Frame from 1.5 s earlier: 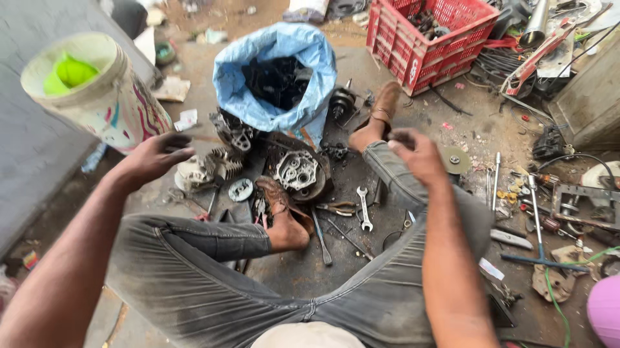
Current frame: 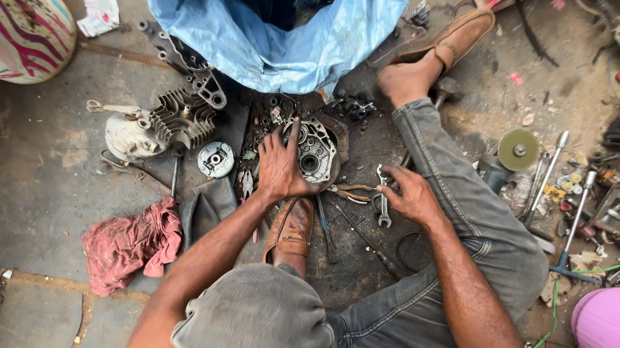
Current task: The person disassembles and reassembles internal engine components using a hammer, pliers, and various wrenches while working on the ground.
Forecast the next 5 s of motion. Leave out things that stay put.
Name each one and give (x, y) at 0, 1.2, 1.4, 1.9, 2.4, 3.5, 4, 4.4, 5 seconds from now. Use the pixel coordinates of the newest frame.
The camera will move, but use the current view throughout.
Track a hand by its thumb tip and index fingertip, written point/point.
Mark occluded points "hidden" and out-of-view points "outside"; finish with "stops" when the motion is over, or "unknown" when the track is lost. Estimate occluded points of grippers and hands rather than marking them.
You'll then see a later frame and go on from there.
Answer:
round metal gearbox cover with bearings: (310, 152) (288, 184) (281, 183) (290, 167) (309, 154) (298, 162) stops
left hand: (320, 187)/(292, 118) (258, 187)/(293, 160) (254, 183)/(297, 160) (284, 182)/(284, 147) (309, 193)/(291, 121) (222, 197)/(213, 192) (159, 201)/(154, 198) (196, 211)/(171, 194) (182, 205)/(167, 207)
right hand: (379, 189)/(384, 168) (379, 188)/(384, 172) (379, 189)/(384, 173) (379, 189)/(385, 173) (378, 191)/(385, 179) (331, 251)/(348, 238) (343, 249)/(356, 239) (337, 252)/(348, 243) (381, 199)/(386, 202)

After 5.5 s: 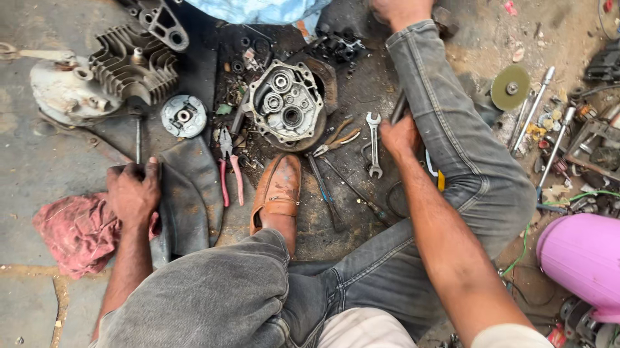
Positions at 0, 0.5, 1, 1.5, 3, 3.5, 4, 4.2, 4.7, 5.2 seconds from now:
steel-handled sledge hammer: (399, 106) (388, 118) (386, 118) (387, 116) (364, 145) (332, 112) (324, 116) (313, 125) (313, 130) (317, 121)
long steel punch rod: (139, 138) (139, 138) (128, 153) (125, 130) (287, 91) (288, 89) hidden hidden hidden hidden
left hand: (155, 161)/(141, 172) (147, 167)/(123, 166) (138, 174)/(139, 170) (164, 149)/(155, 128) (292, 95)/(285, 88) (291, 95)/(290, 86) (294, 93)/(289, 90) (287, 98)/(288, 88) stops
right hand: (382, 122)/(406, 111) (370, 133)/(372, 136) (369, 144)/(375, 147) (368, 141)/(375, 145) (358, 175)/(358, 176) (364, 162)/(371, 158) (358, 159)/(374, 150) (352, 155)/(371, 157) (349, 164)/(367, 160) (352, 166)/(368, 155)

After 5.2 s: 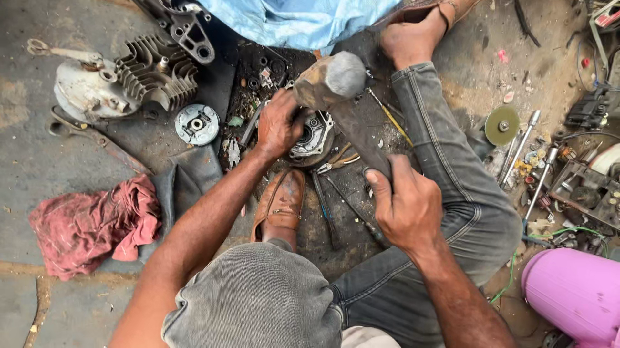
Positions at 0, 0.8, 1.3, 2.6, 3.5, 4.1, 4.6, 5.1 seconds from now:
steel-handled sledge hammer: (358, 126) (385, 188) (381, 192) stops
long steel punch rod: hidden (223, 155) (234, 151) stops
short metal drift pin: hidden hidden hidden hidden hidden hidden (279, 177) (254, 150)
left hand: (307, 109)/(309, 98) (230, 173)/(220, 168) (232, 172)/(226, 159) (268, 170)/(264, 145) (274, 168)/(283, 160) (275, 174)/(280, 168) (262, 175)/(272, 165) (257, 155)/(265, 150)
right hand: (373, 173)/(386, 165) (384, 191)/(377, 203) (375, 191)/(374, 203) (367, 194)/(371, 200) stops

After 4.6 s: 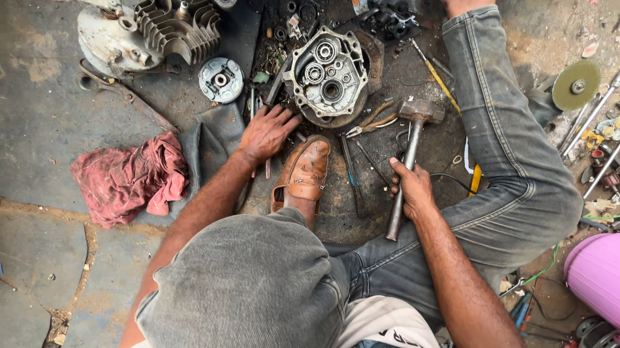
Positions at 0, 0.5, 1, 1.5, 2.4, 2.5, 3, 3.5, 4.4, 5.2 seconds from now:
round metal gearbox cover with bearings: (327, 76) (327, 76) (327, 76) (327, 76) (327, 76) (327, 76) (327, 76) (327, 76) (333, 78) (303, 84)
steel-handled sledge hammer: (410, 157) (410, 156) (410, 155) (401, 153) (428, 70) (399, 71) (407, 88) (409, 145) (404, 126) (390, 135)
short metal drift pin: (300, 136) (271, 104) (327, 50) (326, 51) (341, 38) (341, 40) (327, 55) (256, 56) hidden hidden
left hand: (282, 134)/(294, 123) (274, 111)/(282, 105) (329, 49)/(330, 15) (327, 48)/(334, 13) (339, 52)/(340, 40) (336, 51)/(341, 39) (332, 56)/(333, 51) (260, 66)/(257, 61) (347, 126)/(336, 37) (320, 122)/(262, 46)
right hand: (393, 162)/(399, 168) (391, 161)/(398, 167) (391, 160)/(397, 167) (384, 163)/(389, 170) (410, 131)/(444, 87) (397, 127)/(417, 83) (404, 141)/(428, 101) (396, 149)/(399, 146) (380, 148)/(404, 140) (374, 153)/(391, 148)

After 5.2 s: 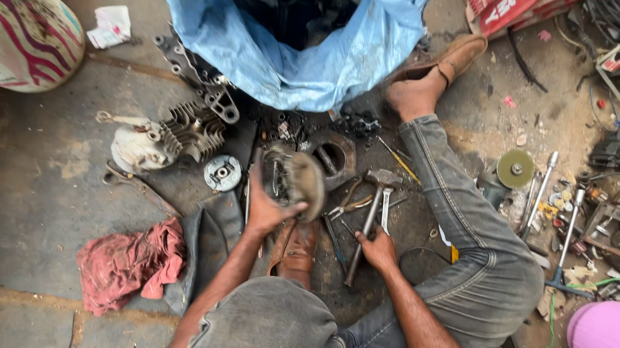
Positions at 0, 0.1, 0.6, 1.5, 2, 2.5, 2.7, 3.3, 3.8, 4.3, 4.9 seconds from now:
round metal gearbox cover with bearings: (291, 182) (283, 189) (261, 200) (263, 204) (271, 196) (285, 194) (307, 185) (331, 163) (332, 158) (328, 156) (324, 151)
left hand: (306, 210)/(259, 155) (287, 212)/(252, 157) (231, 200)/(266, 175) (239, 203)/(281, 181) (244, 201)/(287, 181) (253, 200)/(286, 177) (313, 205)/(285, 153) (348, 194)/(308, 134) (334, 192)/(309, 134) (322, 188)/(306, 129) (316, 186)/(304, 126)

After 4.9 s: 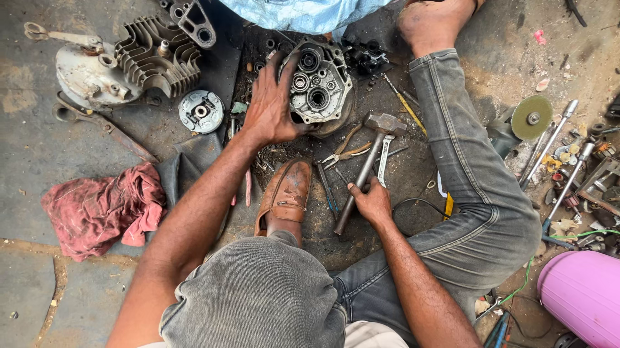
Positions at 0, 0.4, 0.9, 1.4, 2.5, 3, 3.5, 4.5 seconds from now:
long steel punch rod: (232, 129) (232, 129) (232, 129) (232, 129) (232, 129) (232, 129) (232, 129) (235, 143)
left hand: (304, 128)/(293, 51) (316, 133)/(286, 55) (289, 135)/(243, 87) (322, 128)/(293, 55) (264, 101)/(248, 80) (234, 159)/(225, 150) (232, 158)/(226, 154) (249, 147)/(246, 146)

